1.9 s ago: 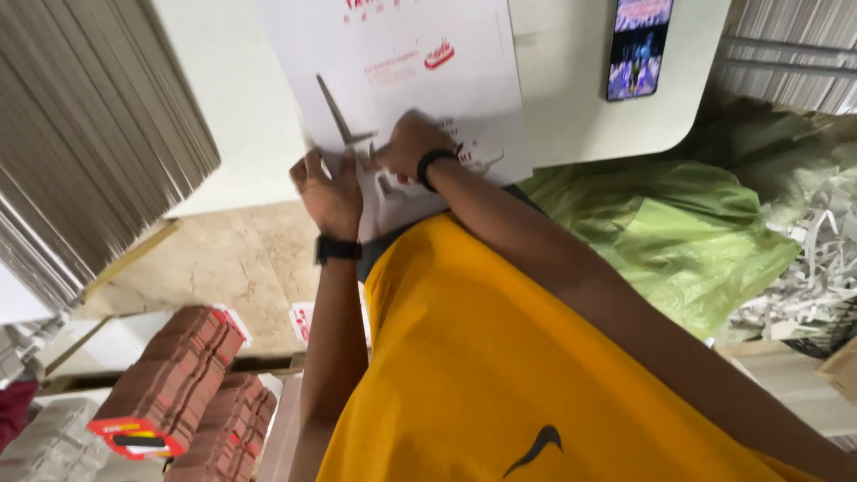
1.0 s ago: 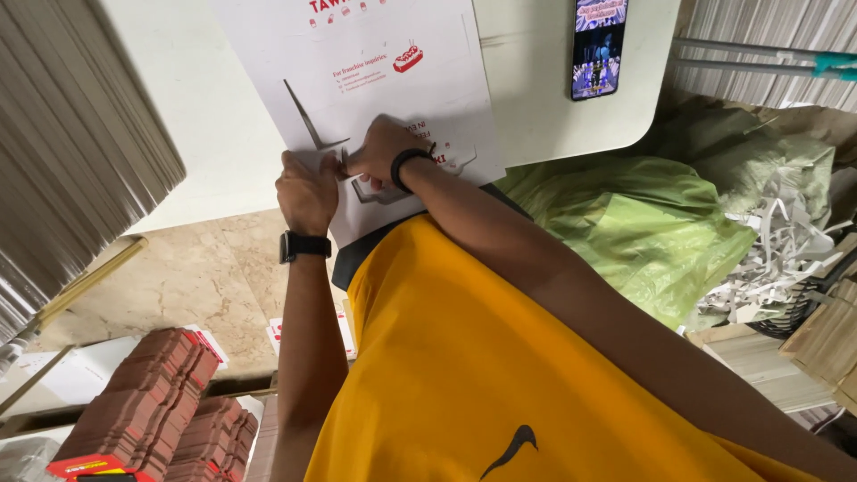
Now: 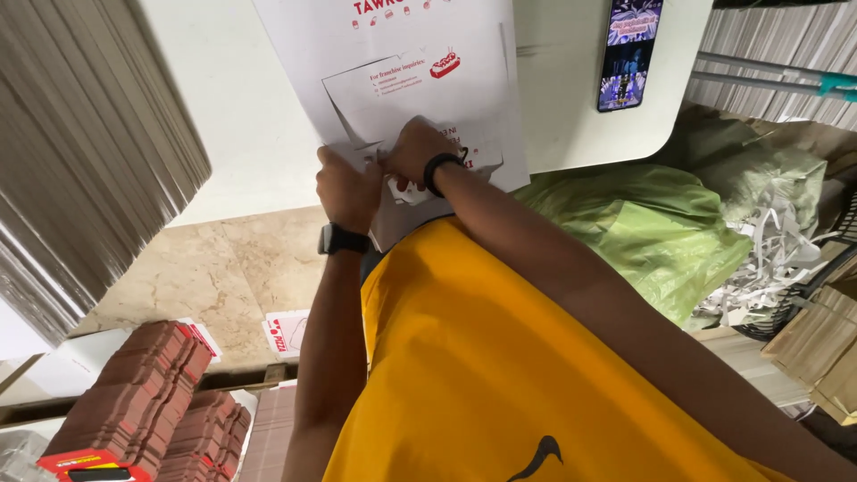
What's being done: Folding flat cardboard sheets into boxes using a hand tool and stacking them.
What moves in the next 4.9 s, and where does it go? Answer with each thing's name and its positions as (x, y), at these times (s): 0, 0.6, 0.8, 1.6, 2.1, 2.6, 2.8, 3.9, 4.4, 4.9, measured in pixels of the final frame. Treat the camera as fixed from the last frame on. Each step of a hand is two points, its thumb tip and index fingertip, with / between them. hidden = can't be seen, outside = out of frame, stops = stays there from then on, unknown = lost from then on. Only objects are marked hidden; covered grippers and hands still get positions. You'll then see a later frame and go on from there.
white printed die-cut cardboard sheets: (399, 56) (395, 38) (398, 54) (403, 56) (400, 42) (397, 58) (395, 50) (392, 44) stops
bundle of white cut-out box blanks: (422, 110) (419, 99) (419, 111) (432, 121) (434, 127) (434, 127) (434, 127) (423, 128) (414, 124) (414, 132)
left hand: (370, 167)/(340, 160) (361, 173)/(323, 172) (360, 165)/(317, 161) (387, 175)/(335, 164) (370, 175)/(338, 155) (368, 184)/(297, 146) (392, 160)/(348, 98) (498, 145)/(438, 57) (488, 139)/(442, 57) (476, 139)/(445, 57)
right hand: (374, 167)/(394, 180) (370, 169)/(390, 183) (363, 169)/(389, 180) (390, 143)/(406, 159) (501, 122)/(512, 126) (492, 133)/(489, 139) (494, 141)/(498, 154) (505, 137)/(509, 143) (495, 122)/(504, 140) (480, 126)/(496, 145)

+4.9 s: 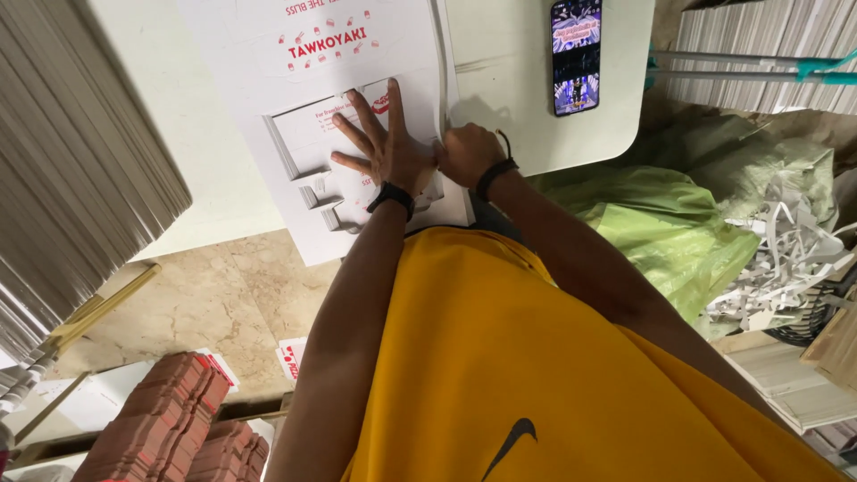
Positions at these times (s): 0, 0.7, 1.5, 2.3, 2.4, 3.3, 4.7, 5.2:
white printed die-cut cardboard sheets: (337, 78) (341, 83) (346, 87) (342, 83) (338, 80) (340, 65) (330, 73) (320, 34)
bundle of white cut-out box blanks: (364, 154) (365, 155) (372, 154) (366, 153) (362, 149) (366, 147) (392, 171) (547, 282)
left hand: (427, 156)/(387, 84) (428, 168)/(389, 86) (430, 186)/(401, 98) (445, 165)/(372, 89) (440, 163)/(371, 88) (426, 155)/(377, 89) (366, 218)/(360, 189) (375, 273)/(373, 201)
right hand: (434, 144)/(454, 161) (440, 150)/(451, 167) (437, 170)/(444, 182) (428, 137)/(449, 162) (426, 140)/(448, 161) (425, 141)/(437, 162) (410, 185)/(417, 184) (554, 329)/(567, 327)

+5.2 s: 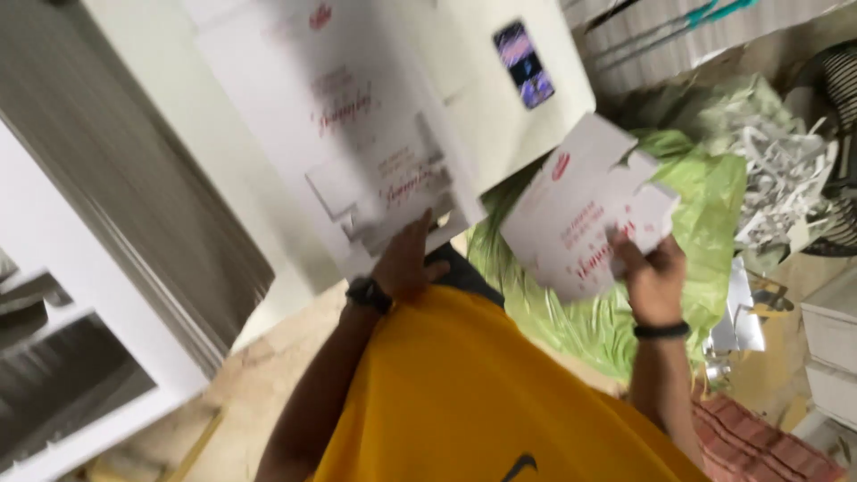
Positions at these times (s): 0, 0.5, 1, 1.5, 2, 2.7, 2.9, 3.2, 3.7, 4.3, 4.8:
white printed die-cut cardboard sheets: (351, 120) (354, 134) (354, 134) (354, 134) (354, 134) (347, 136) (351, 137) (380, 107) (443, 112) (450, 55) outside
bundle of white cut-out box blanks: (587, 208) (563, 246) hidden hidden hidden hidden hidden hidden hidden hidden hidden
left hand: (450, 264)/(429, 209) (510, 261)/(499, 250) outside outside (418, 265)/(407, 239) (415, 258)/(412, 239) (416, 274)/(413, 253) (429, 212)/(417, 189) (649, 60)/outside outside/(518, 79) outside/(246, 70)
right hand: (611, 238)/(620, 232) (643, 243)/(644, 219) outside (816, 2)/outside (654, 110)/(650, 95) (554, 206)/(546, 194) (561, 210)/(550, 202) (557, 205)/(548, 195) (500, 220)/(505, 169) (506, 196)/(505, 197) (452, 195)/(463, 205)

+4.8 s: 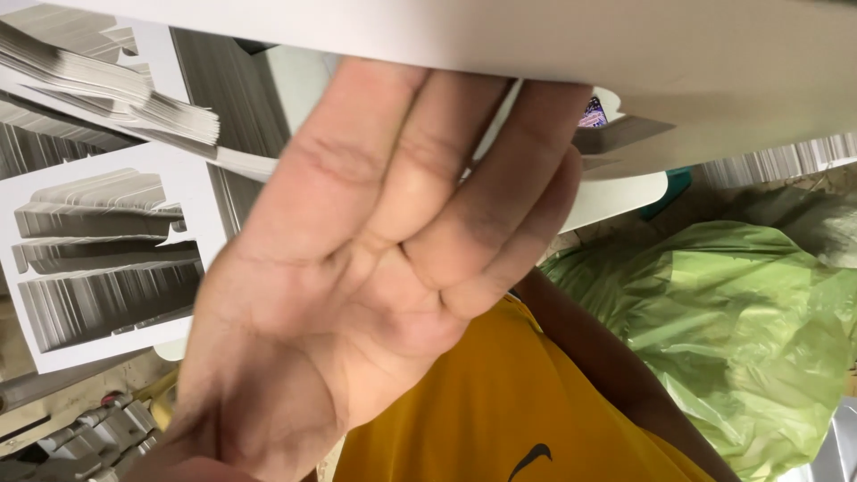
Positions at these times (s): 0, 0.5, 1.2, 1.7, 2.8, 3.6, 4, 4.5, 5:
white printed die-cut cardboard sheets: (455, 47) (438, 120) (428, 155) (421, 163) (428, 172) (425, 177) (420, 174) stops
left hand: (210, 249)/(275, 35) (289, 159)/(315, 40) (400, 176)/(396, 182) (415, 297)/(376, 263) (399, 289)/(390, 282) (400, 255)/(387, 258) (398, 253)/(385, 257) (394, 263)/(384, 270) (408, 261)/(399, 274)
right hand: (477, 212)/(491, 227) (502, 207)/(495, 194) (496, 202)/(501, 218) (498, 200)/(511, 206) (513, 275)/(498, 232) (429, 260)/(439, 207) (407, 263)/(427, 201) (414, 266)/(432, 203) (421, 255)/(433, 203)

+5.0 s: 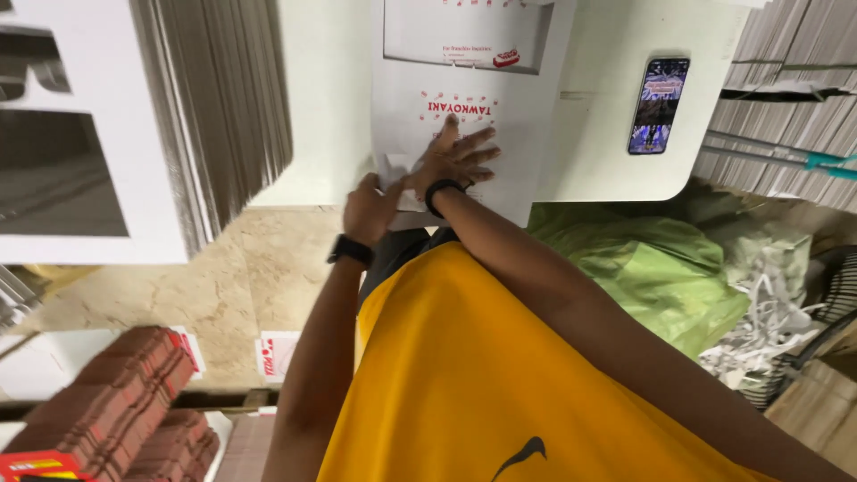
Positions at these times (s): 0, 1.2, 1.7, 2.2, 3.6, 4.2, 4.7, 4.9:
white printed die-cut cardboard sheets: (462, 83) (473, 100) (468, 93) (442, 87) (467, 99) (471, 93) (481, 94) (488, 89)
left hand: (403, 182)/(383, 190) (407, 221)/(422, 230) (393, 213)/(366, 203) (368, 207)/(353, 208) (481, 194)/(504, 137) (406, 112)/(385, 106) (408, 115)/(389, 103) (444, 93)/(454, 61)
right hand: (415, 174)/(455, 118) (455, 207)/(472, 116) (527, 172)/(533, 157) (499, 227)/(515, 210) (522, 215)/(528, 213) (534, 211)/(551, 190) (459, 133)/(456, 146) (479, 120)/(472, 139)

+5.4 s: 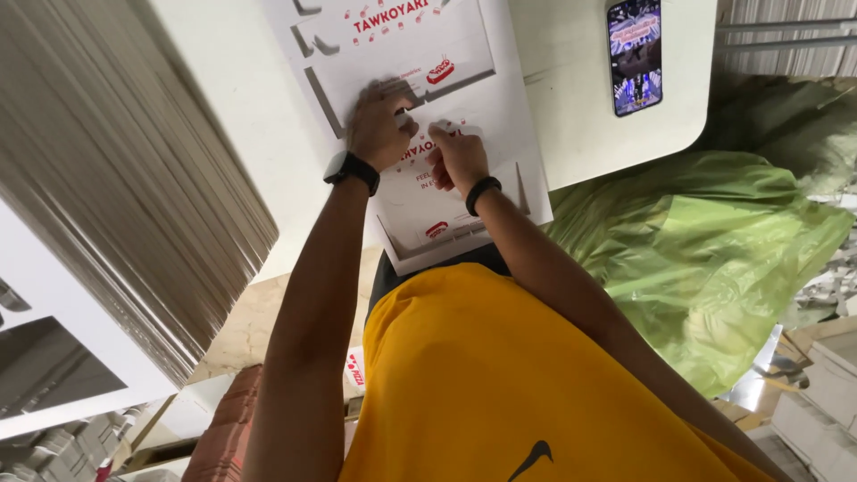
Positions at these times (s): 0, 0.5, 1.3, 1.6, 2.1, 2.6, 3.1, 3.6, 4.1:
white printed die-cut cardboard sheets: (418, 110) (419, 101) (421, 112) (417, 107) (418, 126) stops
left hand: (409, 121)/(414, 108) (420, 130)/(411, 113) (405, 162)/(394, 121) (406, 158)/(398, 129) (358, 166)/(350, 141) (375, 192)/(347, 172) (375, 177)/(356, 153) (374, 185)/(361, 181) (368, 204)/(356, 192)
right hand: (430, 131)/(428, 164) (424, 131)/(425, 155) (407, 141)/(422, 159) (421, 145)/(424, 155) (410, 142)/(416, 151) (402, 163)/(408, 183) (383, 184)/(395, 203) (376, 177)/(389, 195) (380, 191)/(396, 210)

